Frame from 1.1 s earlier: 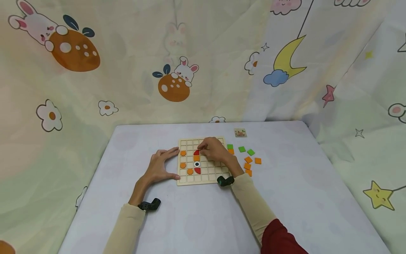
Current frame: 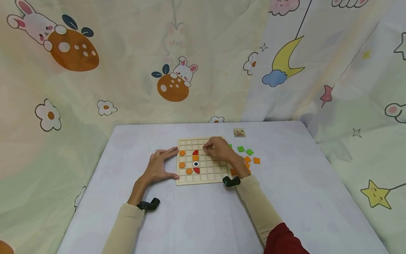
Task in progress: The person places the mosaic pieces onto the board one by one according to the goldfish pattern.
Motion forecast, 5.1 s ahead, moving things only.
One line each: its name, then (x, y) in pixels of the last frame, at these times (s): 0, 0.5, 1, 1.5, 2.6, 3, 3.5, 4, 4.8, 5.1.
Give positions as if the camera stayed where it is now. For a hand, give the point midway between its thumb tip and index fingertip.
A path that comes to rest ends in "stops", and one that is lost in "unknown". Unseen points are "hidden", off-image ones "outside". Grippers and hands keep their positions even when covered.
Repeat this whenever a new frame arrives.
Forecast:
right hand: (205, 150) (213, 149) (219, 149) (226, 151) (233, 152) (234, 152) (234, 154) stops

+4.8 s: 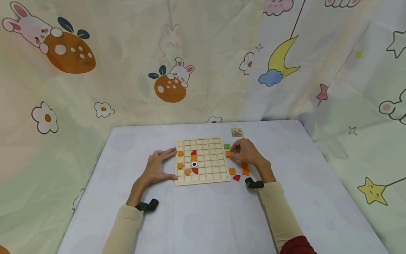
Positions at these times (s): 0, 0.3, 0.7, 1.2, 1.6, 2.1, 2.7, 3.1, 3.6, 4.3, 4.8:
orange square tile: (228, 154) (227, 155) (224, 156) (220, 160) (217, 163) (214, 166) (210, 168) (208, 168) (206, 170) (203, 170) (201, 170)
right hand: (232, 155) (230, 156) (227, 158) (224, 162) (221, 164) (217, 167) (213, 170) (211, 171) (209, 171) (206, 172) (204, 172)

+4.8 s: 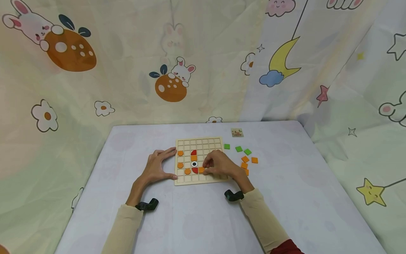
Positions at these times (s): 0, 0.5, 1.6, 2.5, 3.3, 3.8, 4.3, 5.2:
right hand: (204, 172) (204, 172) (213, 165) (233, 160) (247, 160) (254, 160) (258, 161) (260, 162)

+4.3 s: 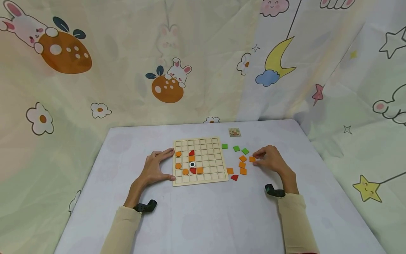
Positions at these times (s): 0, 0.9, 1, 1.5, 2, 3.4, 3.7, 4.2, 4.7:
orange square tile: (252, 159) (252, 160) (252, 160) (252, 160) (250, 160) (241, 159) (238, 160) (233, 160) (229, 161)
right hand: (255, 160) (257, 161) (257, 161) (257, 161) (254, 160) (244, 160) (241, 160) (237, 161) (233, 161)

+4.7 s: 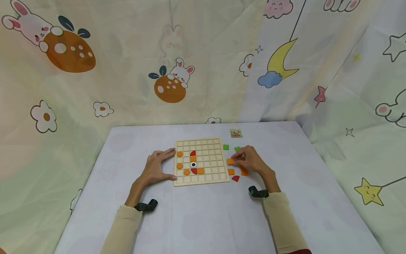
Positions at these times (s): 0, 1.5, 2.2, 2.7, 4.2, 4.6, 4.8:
orange square tile: (230, 162) (219, 163) (213, 164) (208, 163) (201, 164) stops
right hand: (234, 162) (222, 164) (215, 164) (210, 164) (204, 165) stops

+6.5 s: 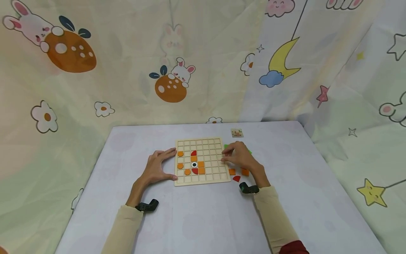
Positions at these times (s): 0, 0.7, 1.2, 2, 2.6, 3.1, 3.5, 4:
right hand: (223, 158) (234, 157) (239, 158) (247, 161) (247, 160) stops

